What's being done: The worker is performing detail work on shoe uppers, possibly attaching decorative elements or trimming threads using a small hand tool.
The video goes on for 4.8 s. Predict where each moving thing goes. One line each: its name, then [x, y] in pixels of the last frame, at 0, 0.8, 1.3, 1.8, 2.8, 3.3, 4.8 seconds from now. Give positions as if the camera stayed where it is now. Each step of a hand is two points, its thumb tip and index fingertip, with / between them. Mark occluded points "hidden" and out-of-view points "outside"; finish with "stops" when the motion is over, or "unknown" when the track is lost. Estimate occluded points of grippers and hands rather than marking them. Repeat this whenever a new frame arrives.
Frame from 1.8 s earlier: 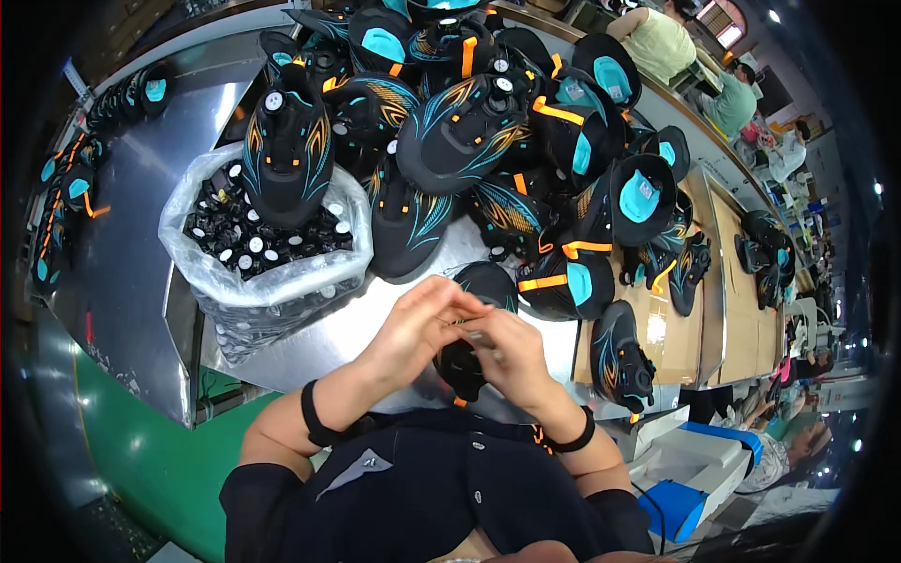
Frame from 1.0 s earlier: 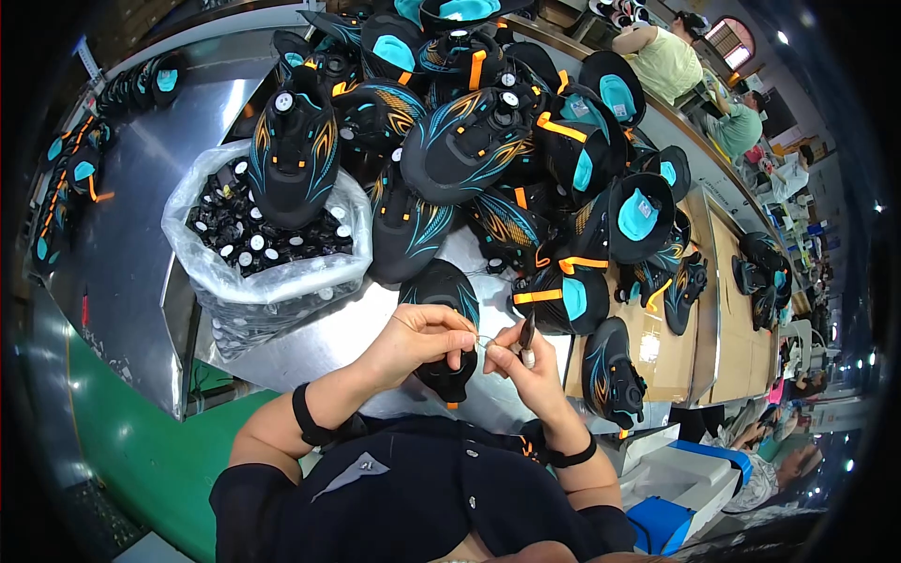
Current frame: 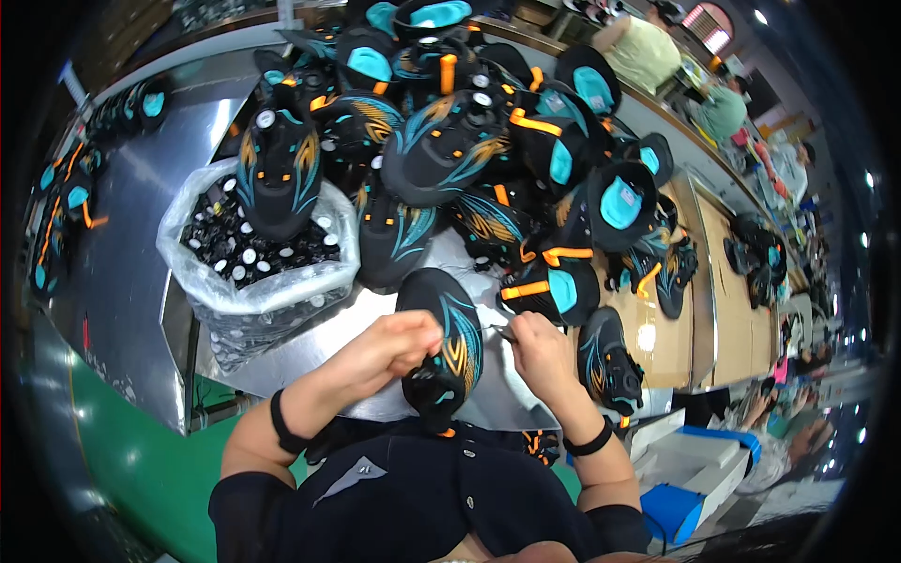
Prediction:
small metal thread snips: [507, 335] [693, 263] [701, 333] [556, 425] [565, 376] [569, 354] [497, 338]
black patterned shoe upper: [439, 345] [573, 129] stops
black patterned shoe upper: [610, 362] [610, 362] [590, 374] [401, 367] [457, 305] [456, 340] [456, 340]
black patterned shoe upper: [676, 276] [678, 273] [684, 333] [514, 431] [572, 324] [549, 348] [560, 319]
black shoe upper with teal insole: [550, 290] [550, 290] [550, 290] [454, 306] [683, 177] [645, 140] [645, 140]
left hand: [439, 331]/[436, 348] [618, 248]/[661, 206] [573, 426]/[619, 407] [389, 416]/[428, 379] [425, 353]/[480, 348] [232, 248]/[232, 240] [433, 326]/[440, 305]
right hand: [516, 339]/[516, 331] [686, 265]/[696, 257] [694, 326]/[698, 329] [534, 437]/[552, 423] [698, 187]/[711, 169] [562, 367]/[559, 338] [456, 350]/[475, 328]

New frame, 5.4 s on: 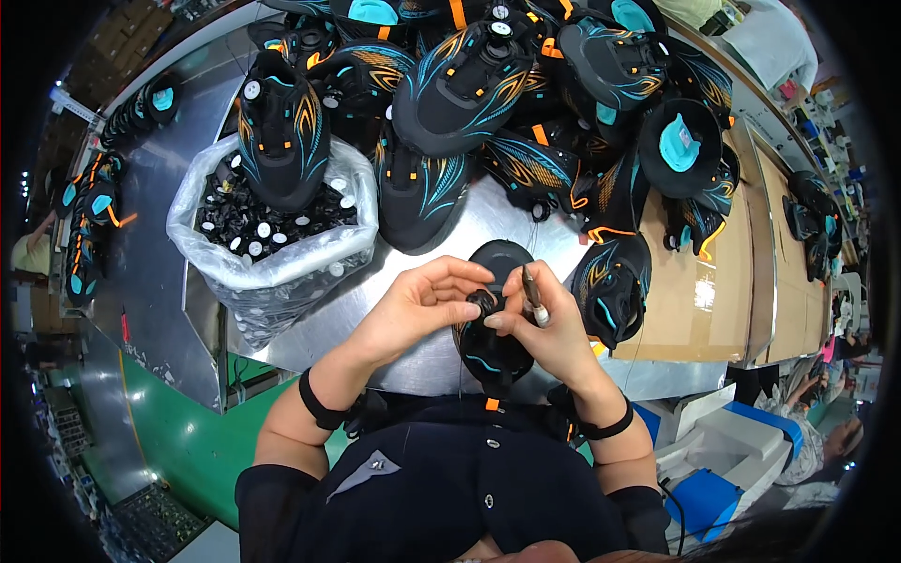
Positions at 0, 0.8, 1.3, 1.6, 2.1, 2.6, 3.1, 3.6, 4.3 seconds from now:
small metal thread snips: [534, 296] [587, 285] [594, 276] [582, 285] [563, 291] [631, 298] [651, 301] [558, 322] [550, 325]
black patterned shoe upper: [497, 318] [497, 318] [497, 318] [497, 318] [497, 318] [495, 314] [512, 290] [423, 294] [423, 294]
round black lacing dial: [483, 303] [540, 286] [554, 285] [540, 296] [545, 297] [551, 298] [558, 299] hidden hidden
left hand: [474, 307]/[483, 274] [501, 321]/[497, 329] [511, 317]/[503, 320] [510, 309]/[507, 306] [522, 310]/[516, 300] [387, 213]/[400, 227] [538, 301]/[544, 277] [528, 317]/[529, 322] [500, 316]/[500, 316]
right hand: [490, 321]/[508, 291] [550, 294]/[545, 279] [566, 290]/[556, 279] [548, 302]/[543, 289] [524, 299]/[526, 297] [617, 291]/[606, 302] [607, 295]/[591, 299] [559, 322]/[550, 299] [561, 324]/[568, 313]

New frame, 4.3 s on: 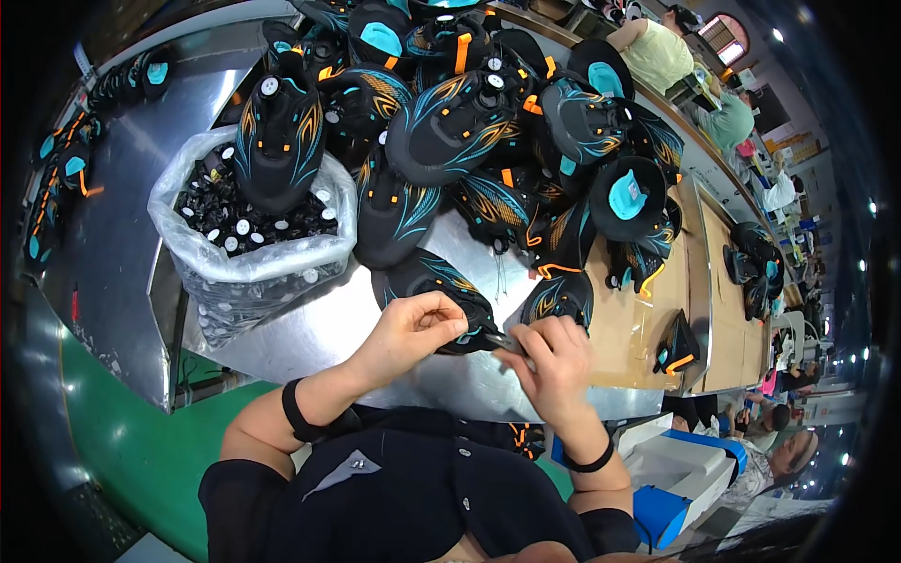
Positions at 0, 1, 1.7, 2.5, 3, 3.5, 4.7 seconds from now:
small metal thread snips: [505, 342] [488, 337] [501, 344] [575, 322] [533, 327] [501, 335] [562, 325]
black patterned shoe upper: [434, 298] [434, 298] [434, 298] [434, 298] [434, 298] [434, 298] [275, 46]
left hand: [462, 330]/[462, 331] [471, 333]/[464, 331] [487, 346]/[451, 230] [457, 321]/[463, 322] [464, 327]/[472, 324] [470, 327]/[467, 329] outside
right hand: [515, 341]/[523, 331] [495, 356]/[497, 326] [472, 340]/[472, 313] [541, 304]/[540, 291] [494, 335]/[494, 330] [483, 356]/[487, 315] [552, 324]/[558, 311]

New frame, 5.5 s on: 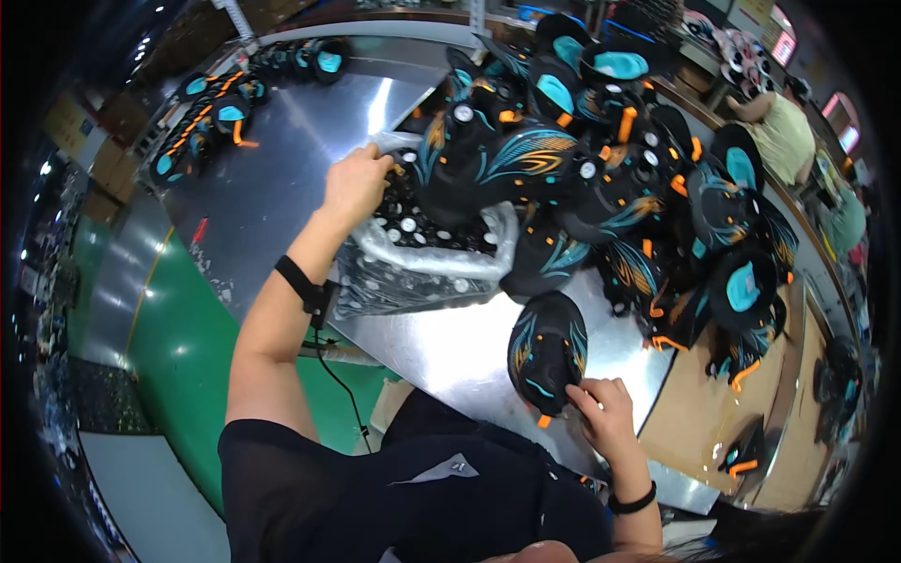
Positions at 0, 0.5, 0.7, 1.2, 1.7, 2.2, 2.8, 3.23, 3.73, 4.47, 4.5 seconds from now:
small metal thread snips: [591, 401] [619, 379] [630, 396] [622, 371] [612, 375] [599, 382] [657, 385] [659, 377] [631, 403] [661, 369] [659, 371]
black patterned shoe upper: [546, 352] [583, 378] stops
round black lacing dial: hidden [562, 344] [587, 354] [571, 351] [572, 357] [586, 368] [631, 379] [632, 377] [609, 367] hidden hidden
left hand: [382, 178]/[387, 167] [557, 355]/[568, 332] [585, 356]/[594, 343] [566, 353]/[580, 337] [570, 361]/[582, 341] [557, 369]/[593, 327] [600, 387]/[587, 392] [602, 382]/[594, 382] [603, 379]/[606, 373] [607, 358]/[608, 364] [607, 354]/[609, 362]
right hand: [579, 405]/[570, 389] [593, 368]/[586, 366] [600, 385]/[596, 379] [593, 372]/[589, 375] [584, 378]/[583, 382] [580, 382]/[595, 372] [633, 386]/[631, 377] [636, 383]/[633, 375] [604, 397]/[617, 380] [649, 370]/[640, 378] [653, 372]/[643, 382]

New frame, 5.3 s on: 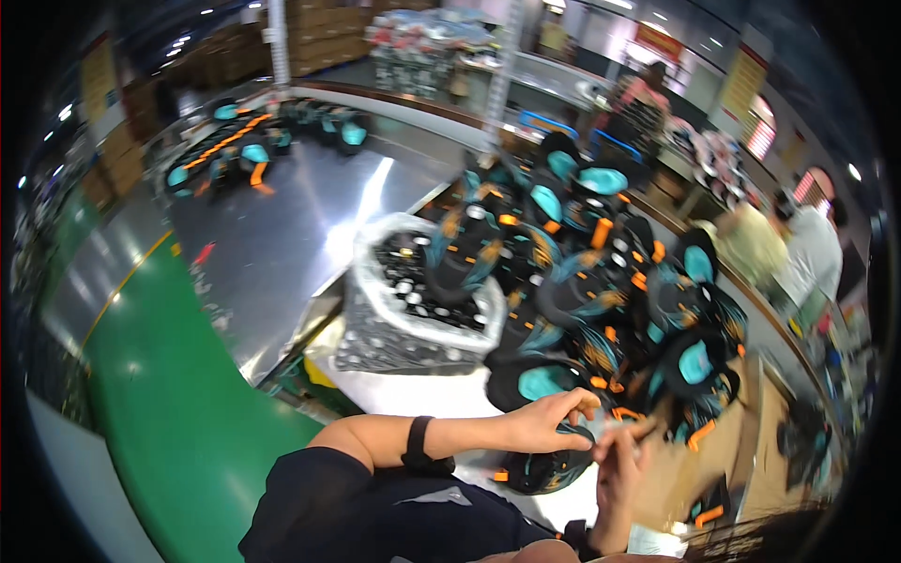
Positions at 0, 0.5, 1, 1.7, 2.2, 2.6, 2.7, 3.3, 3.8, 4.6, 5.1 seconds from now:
small metal thread snips: [606, 445] [597, 455] [602, 462] [576, 455] [593, 450] [562, 451] [562, 448] [605, 454] [581, 459] [600, 458] [725, 458]
black patterned shoe upper: [546, 462] [593, 428] [593, 428] [593, 428] [593, 428] [593, 428] [593, 428] [593, 428] [593, 428] [572, 447] [653, 328]
round black lacing dial: hidden hidden hidden hidden hidden hidden hidden hidden hidden [546, 455] [608, 290]
left hand: [584, 439]/[588, 412] [582, 443]/[581, 446] [574, 442]/[576, 441] [569, 448]/[561, 443] [575, 406]/[571, 420] [577, 400]/[579, 410] [580, 404]/[581, 413] [578, 440]/[581, 439] [575, 438]/[573, 441] [568, 439]/[559, 454] [595, 274]/[605, 276]
right hand: [622, 437]/[618, 438] [597, 454]/[600, 440] [583, 450]/[590, 448] [575, 472]/[585, 448] [580, 447]/[593, 432] [552, 442]/[560, 435] [551, 439]/[556, 437] [598, 444]/[605, 436] [576, 470]/[588, 458] [601, 462]/[610, 453] [716, 465]/[728, 453]

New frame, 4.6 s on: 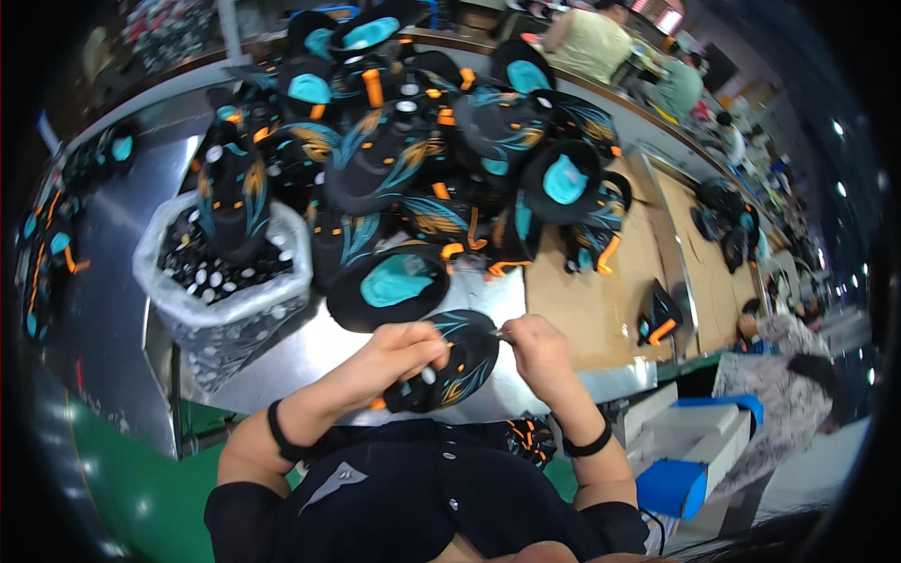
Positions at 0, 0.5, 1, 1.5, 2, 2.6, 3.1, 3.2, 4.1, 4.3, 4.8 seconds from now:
small metal thread snips: [501, 335] [651, 271] [661, 345] [503, 381] [522, 376] [549, 368] [533, 357] [534, 354] [546, 332] [553, 343] [548, 344]
black patterned shoe upper: [443, 363] [460, 176] [413, 267] [385, 325] stops
black patterned shoe upper: [657, 314] [673, 314] [608, 336] [461, 333] [469, 353] stops
round black lacing dial: [428, 374] [366, 158] hidden hidden hidden hidden hidden hidden hidden hidden hidden
round black lacing dial: hidden hidden hidden hidden [185, 266] [482, 341] [477, 328] [477, 327] [513, 329] [517, 339] [512, 345]
left hand: [442, 346]/[443, 365] [332, 149]/[352, 142] [437, 205]/[466, 172] [202, 267]/[197, 257] [198, 255]/[189, 241] [481, 338]/[484, 328] [469, 325]/[476, 315] [470, 323]/[475, 315] [444, 399]/[461, 393] [466, 366]/[488, 353] [488, 353]/[487, 367]
right hand: [505, 337]/[509, 325] [644, 281]/[652, 266] [648, 347]/[641, 343] [508, 364]/[488, 363] [514, 396]/[501, 371] [515, 363]/[513, 357] [498, 361]/[496, 361] [500, 361]/[498, 361] [520, 333]/[512, 327] [527, 342]/[520, 336] [519, 347]/[512, 340]

